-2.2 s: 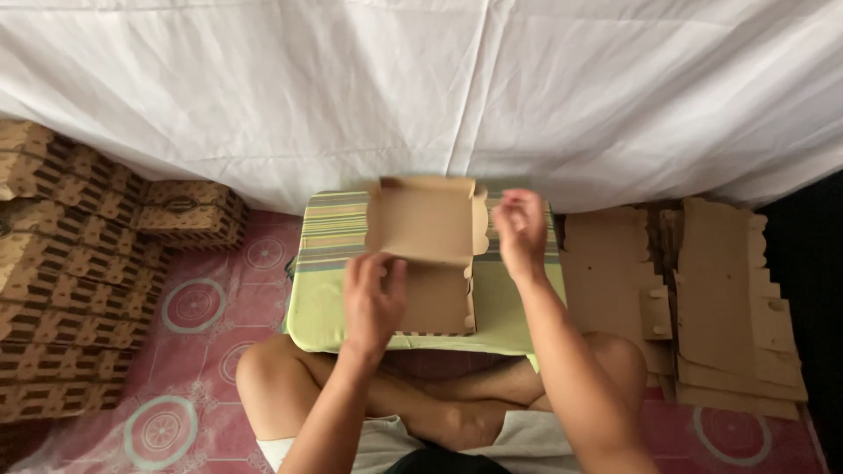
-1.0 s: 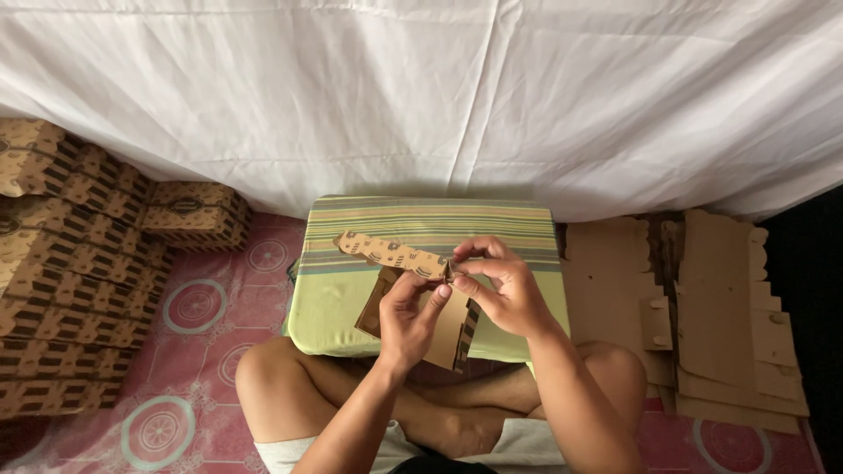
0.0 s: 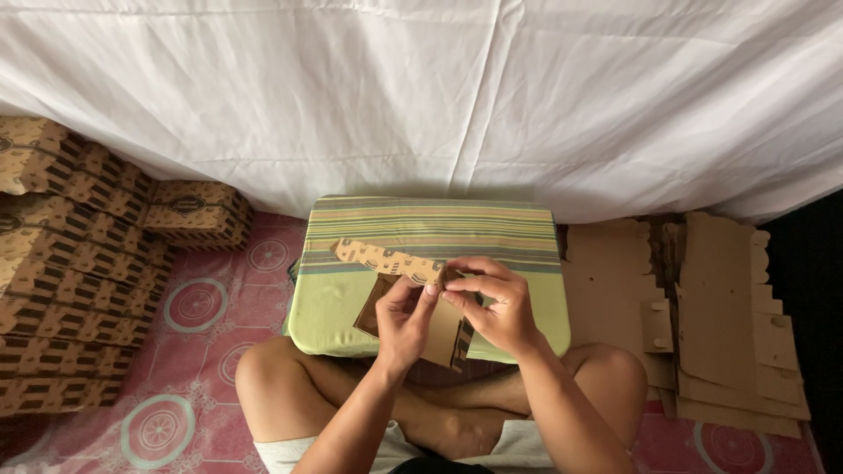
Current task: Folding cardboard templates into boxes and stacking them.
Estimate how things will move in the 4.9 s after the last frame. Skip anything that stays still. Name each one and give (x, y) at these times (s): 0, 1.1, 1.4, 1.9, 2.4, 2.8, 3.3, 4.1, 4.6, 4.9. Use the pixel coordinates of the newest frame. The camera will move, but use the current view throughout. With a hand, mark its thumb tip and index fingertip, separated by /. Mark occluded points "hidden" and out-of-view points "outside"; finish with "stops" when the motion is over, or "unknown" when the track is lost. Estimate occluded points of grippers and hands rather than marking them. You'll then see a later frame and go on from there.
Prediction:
printed cardboard box: (411, 298) (435, 288) (468, 288) (467, 282) (468, 276) (465, 272) (466, 275) (470, 275) (470, 275) (478, 269)
left hand: (438, 282)/(440, 281) (376, 285)/(349, 275) (412, 315)/(404, 294) (408, 287)/(409, 279) (409, 278)/(411, 277) (413, 283)/(410, 283) (418, 287)/(416, 286) (428, 293)/(420, 285) (429, 289)/(415, 274) (426, 296)/(423, 285)
right hand: (445, 294)/(446, 289) (479, 274)/(503, 249) (505, 251)/(520, 228) (516, 256)/(551, 253) (427, 283)/(436, 276) (425, 285)/(429, 282) (425, 289)/(430, 288) (434, 279)/(428, 284) (440, 293)/(438, 296) (427, 292)/(431, 295)

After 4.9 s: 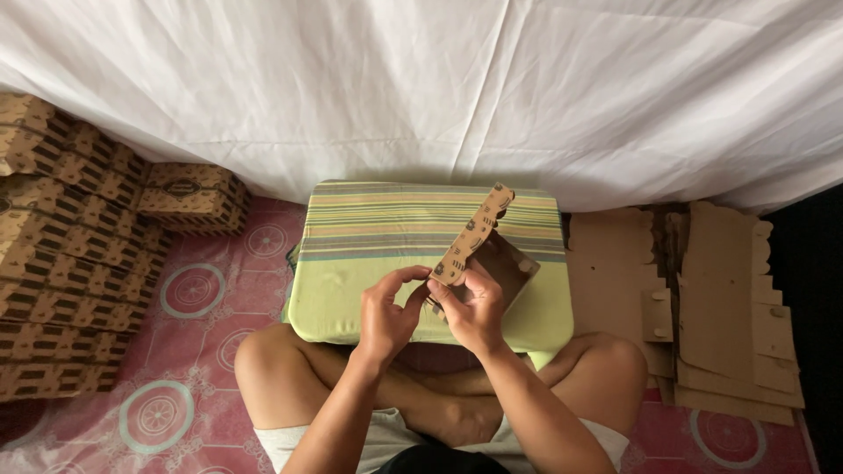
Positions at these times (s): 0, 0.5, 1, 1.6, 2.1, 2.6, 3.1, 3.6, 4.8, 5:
printed cardboard box: (485, 258) (484, 259) (448, 256) (442, 274) (445, 270) (445, 270) (446, 292) (444, 294) (442, 260) (444, 259)
left hand: (430, 285)/(428, 274) (438, 290)/(433, 276) (402, 269)/(402, 264) (397, 255)/(399, 251) (405, 220)/(389, 208) (395, 255)/(395, 229) (389, 281)/(396, 256) (380, 303)/(384, 294) (401, 298)/(394, 291) (398, 304)/(387, 294)
right hand: (432, 281)/(436, 285) (430, 276)/(438, 283) (509, 238)/(514, 227) (474, 257)/(477, 256) (503, 213)/(504, 211) (494, 239)/(498, 234) (500, 284)/(498, 259) (511, 305)/(504, 288) (436, 295)/(421, 279) (433, 299)/(421, 285)

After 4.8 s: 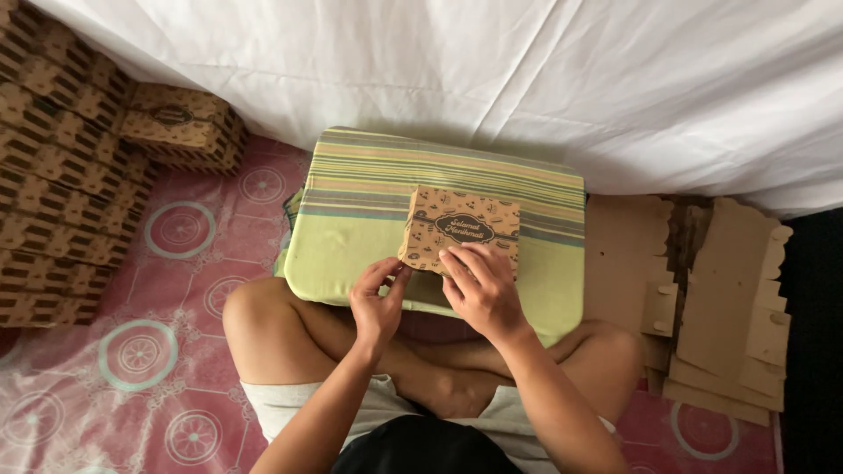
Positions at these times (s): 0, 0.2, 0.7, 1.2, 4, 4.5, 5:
printed cardboard box: (461, 233) (462, 232) (465, 234) (464, 246) (157, 90) (135, 86) (121, 87)
left hand: (410, 269)/(403, 260) (405, 274)/(394, 261) (413, 257)/(407, 255) (415, 283)/(395, 266) (167, 153)/(210, 158) (152, 120)/(186, 129) (259, 236)/(254, 238)
right hand: (449, 271)/(437, 252) (446, 274)/(436, 258) (502, 281)/(521, 252) (505, 297)/(515, 270) unknown

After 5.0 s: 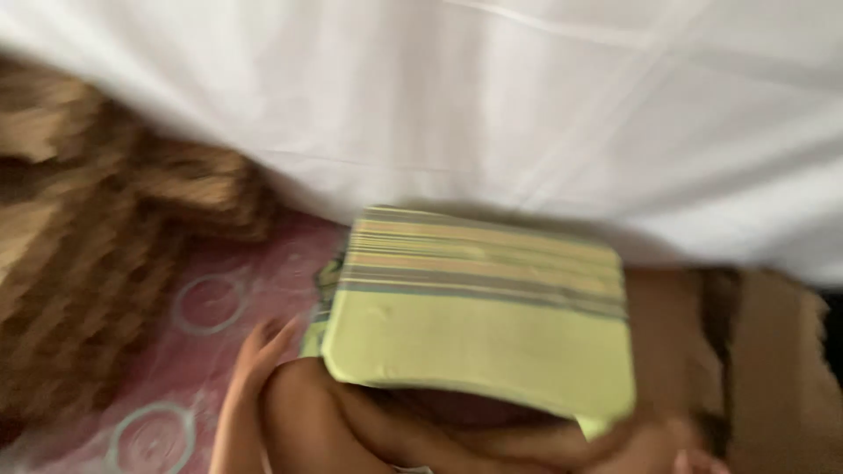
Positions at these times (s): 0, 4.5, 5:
flat cardboard box template: (780, 362) (720, 414) (811, 431)
left hand: (297, 328)/(287, 324) outside/(415, 444) outside
right hand: (694, 436)/(699, 440) outside outside

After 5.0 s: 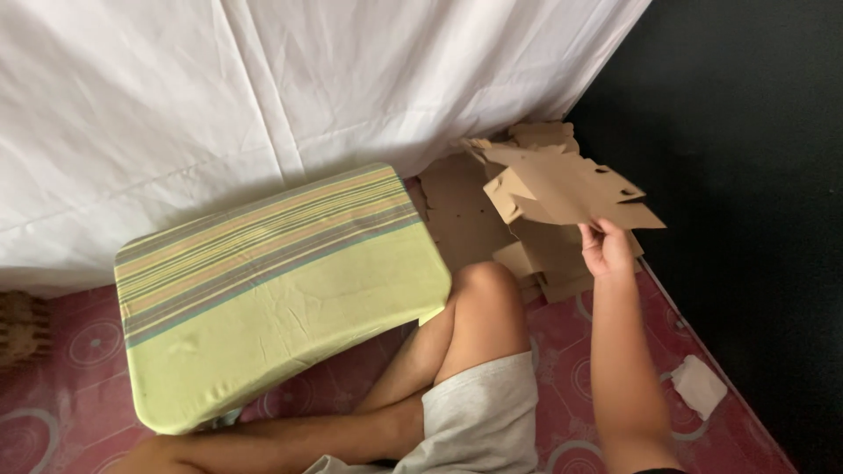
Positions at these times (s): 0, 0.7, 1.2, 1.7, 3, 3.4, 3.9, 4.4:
flat cardboard box template: (566, 187) (632, 178) (377, 265) (292, 297) (284, 296) (287, 294) (282, 280) (280, 273)
flat cardboard box template: (468, 221) (468, 221) (468, 221) (468, 221) (485, 228) stops
left hand: (365, 431)/(354, 386) (512, 238)/(497, 238) (306, 258)/(329, 249) (270, 317)/(238, 303) (194, 334)/(185, 313) (227, 405)/(161, 370) (278, 392)/(298, 364) (231, 403)/(237, 362)
right hand: (597, 214)/(596, 215) (643, 193)/(651, 184) (426, 325)/(423, 332) (547, 258)/(553, 268) (508, 284)/(513, 296) (485, 301)/(497, 282) (391, 343)/(364, 325) (381, 291)/(384, 294)

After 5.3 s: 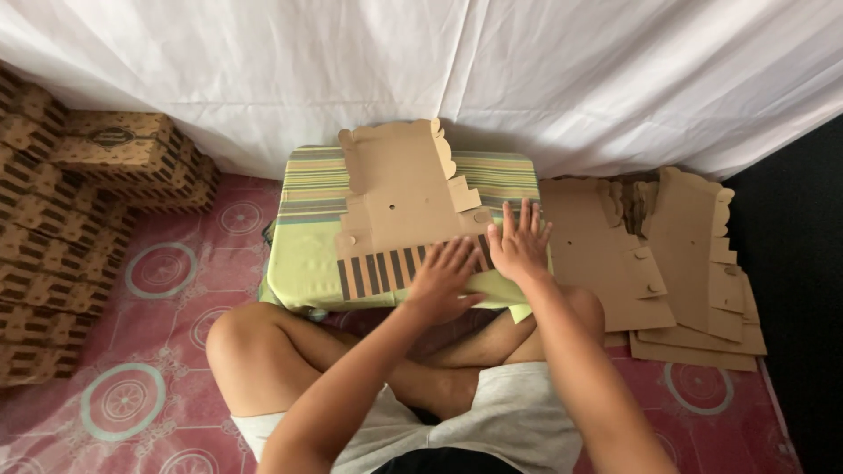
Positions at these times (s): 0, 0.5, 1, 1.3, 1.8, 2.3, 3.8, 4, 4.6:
left hand: (482, 302)/(475, 252) (387, 292)/(351, 260) (466, 302)/(458, 253) (382, 304)/(365, 262) (378, 303)/(356, 266) (381, 303)/(356, 265) (391, 284)/(358, 256) (456, 270)/(424, 230) (406, 296)/(387, 257)
right hand: (492, 229)/(506, 207) (487, 232)/(512, 205) (488, 232)/(509, 205) (486, 234)/(516, 206) (402, 328)/(391, 266) (419, 318)/(444, 241) (474, 301)/(493, 240) stops

